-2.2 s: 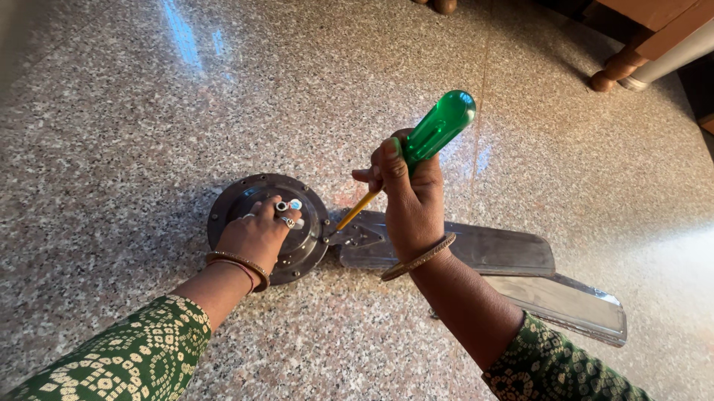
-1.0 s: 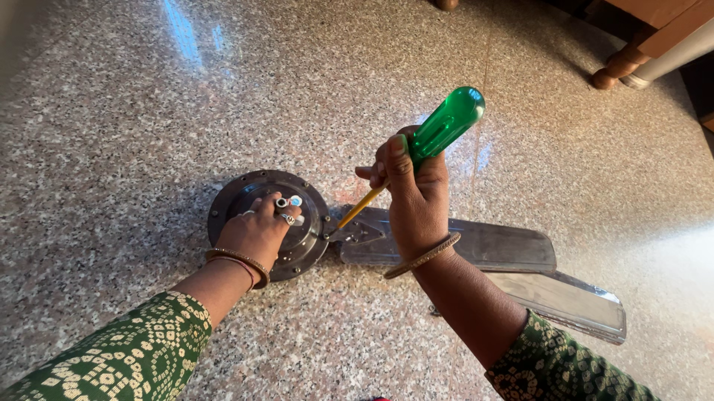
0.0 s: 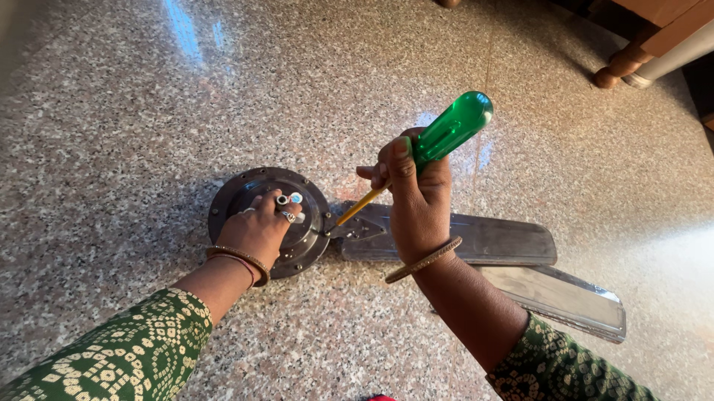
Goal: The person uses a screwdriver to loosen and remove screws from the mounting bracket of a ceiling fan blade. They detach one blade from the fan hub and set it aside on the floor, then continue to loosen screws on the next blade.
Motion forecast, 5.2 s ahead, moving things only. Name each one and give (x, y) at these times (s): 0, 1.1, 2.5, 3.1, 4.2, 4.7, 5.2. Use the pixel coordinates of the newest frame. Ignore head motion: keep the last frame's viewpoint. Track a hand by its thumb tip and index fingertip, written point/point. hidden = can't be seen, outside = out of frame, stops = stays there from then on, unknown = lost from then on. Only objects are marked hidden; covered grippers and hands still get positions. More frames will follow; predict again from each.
green-handled screwdriver: (424, 151) (425, 151) (417, 154) (417, 149) (400, 141) (380, 159) (397, 136)
left hand: (267, 234)/(293, 204) (268, 236)/(294, 206) (272, 248)/(293, 207) (271, 250)/(291, 207) (264, 228)/(290, 204) (267, 227)/(290, 208) (261, 229)/(289, 204)
right hand: (402, 145)/(397, 144) (403, 144)/(398, 147) (386, 135)/(396, 168) (383, 135)/(399, 163) (363, 145)/(397, 121) (355, 183)/(355, 167) (367, 158)/(404, 125)

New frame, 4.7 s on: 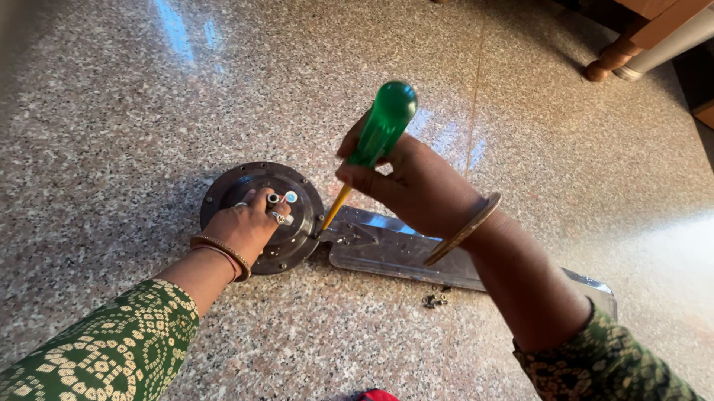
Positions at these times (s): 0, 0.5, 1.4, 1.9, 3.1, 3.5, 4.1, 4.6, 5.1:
green-handled screwdriver: (366, 154) (384, 131) (397, 143) (398, 141) (400, 143) (392, 133) (396, 140) (390, 133) (377, 131)
right hand: (341, 178)/(341, 163) (353, 153)/(390, 120) (358, 162)/(387, 132) (367, 161)/(377, 142) (384, 159)/(381, 97) (361, 145)/(402, 102) (370, 152)/(373, 120) (361, 150)/(389, 119) (364, 148)/(374, 127)

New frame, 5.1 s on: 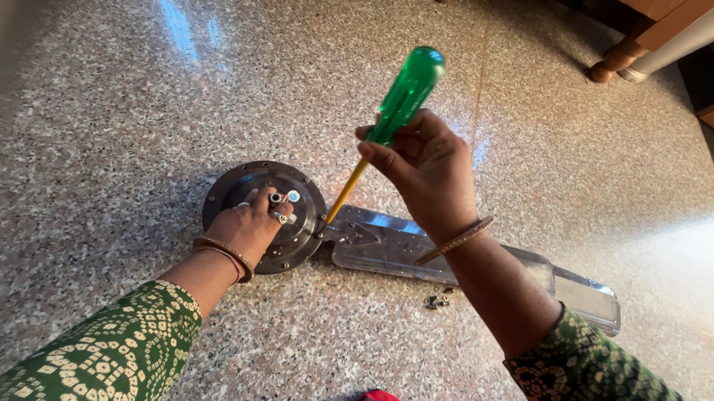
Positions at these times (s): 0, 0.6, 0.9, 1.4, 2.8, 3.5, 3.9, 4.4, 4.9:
green-handled screwdriver: (383, 131) (393, 134) (386, 133) (391, 138) (378, 136) (388, 140) (391, 132) (393, 150) (390, 155)
dark brown fan blade: (417, 250) (417, 250) (417, 250) (417, 250) (417, 250) (417, 250) (417, 250) (452, 252) (458, 249)
left hand: (259, 226)/(284, 201) (259, 225)/(285, 202) (260, 224)/(284, 201) (260, 225)/(286, 201) (352, 208)/(349, 186) (357, 202)/(350, 184) (358, 179)/(359, 125) (385, 178)/(374, 167) (383, 182)/(371, 171)
right hand: (369, 149)/(379, 128) (363, 154)/(375, 119) (367, 153)/(385, 108) (363, 159)/(383, 122) (383, 156)/(375, 119) (374, 160)/(380, 132) (363, 169)/(367, 158) (345, 210)/(352, 203) (344, 204)/(354, 194)

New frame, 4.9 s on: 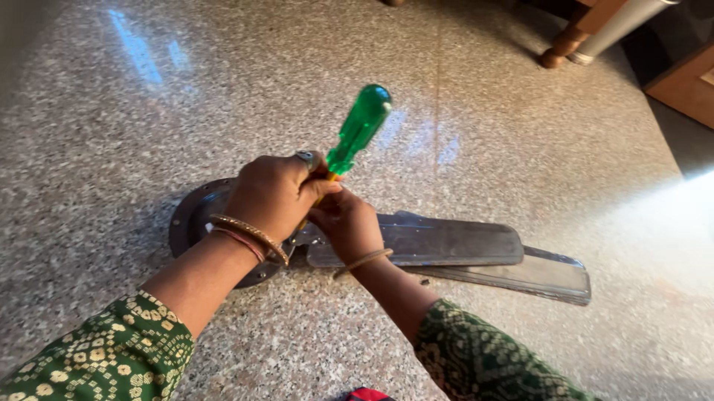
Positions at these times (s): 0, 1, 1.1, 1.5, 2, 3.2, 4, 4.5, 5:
green-handled screwdriver: (343, 158) (339, 158) (338, 157) (326, 147) (319, 141) (362, 125) (336, 131) (362, 128) (338, 140)
dark brown fan blade: (411, 241) (404, 212) (405, 211) (406, 207) (405, 199) (417, 214) stops
left hand: (339, 184)/(327, 175) (337, 182)/(321, 171) (337, 182)/(319, 172) (331, 173)/(312, 163) (315, 181)/(300, 154) (240, 265)/(247, 206) stops
right hand: (309, 211)/(318, 199) (307, 203)/(320, 208) (308, 203)/(319, 211) (302, 200)/(315, 200) (299, 198)/(305, 197) (331, 127)/(350, 114) (313, 120)/(320, 143) (343, 112)/(365, 84) (299, 110)/(319, 147)

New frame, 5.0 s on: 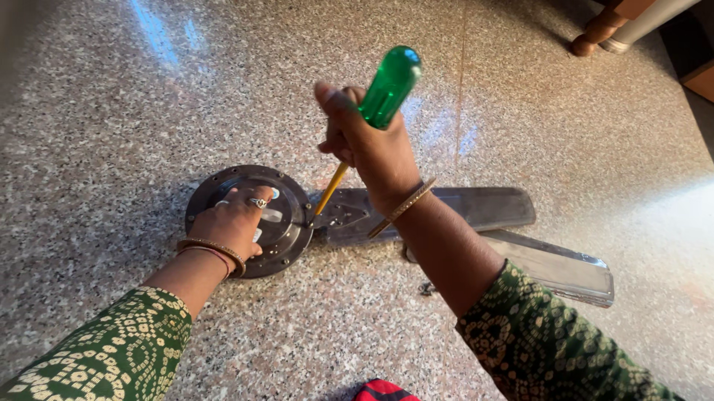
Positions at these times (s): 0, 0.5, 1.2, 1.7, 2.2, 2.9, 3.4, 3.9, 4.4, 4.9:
green-handled screwdriver: (364, 128) (390, 116) (370, 118) (372, 122) (355, 114) (358, 111) (345, 113) (340, 123) (328, 123) (344, 120)
right hand: (325, 95)/(344, 134) (371, 93)/(418, 53) (366, 94)/(401, 67) (364, 89)/(400, 63) (367, 86)/(422, 25) (358, 87)/(394, 19) (327, 120)/(348, 89) (324, 127)/(344, 93) (313, 131)/(329, 114) (328, 134)/(354, 91)

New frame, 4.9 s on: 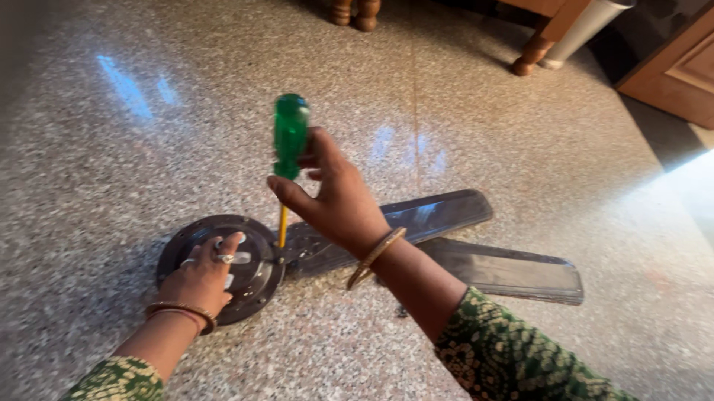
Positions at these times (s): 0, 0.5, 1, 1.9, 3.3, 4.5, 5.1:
green-handled screwdriver: (287, 169) (283, 165) (314, 156) (305, 156) (314, 157) (319, 172) (298, 163)
left hand: (226, 296)/(237, 233) (227, 297)/(239, 235) (227, 293)/(239, 233) (225, 295)/(238, 229) (224, 298)/(237, 230) (265, 271)/(244, 216) (297, 202)/(288, 174)
right hand: (272, 185)/(293, 142) (274, 180)/(279, 147) (284, 199)/(293, 183) (285, 217)/(290, 201) (289, 220)/(283, 199) (291, 209)/(306, 192) (292, 202)/(302, 187)

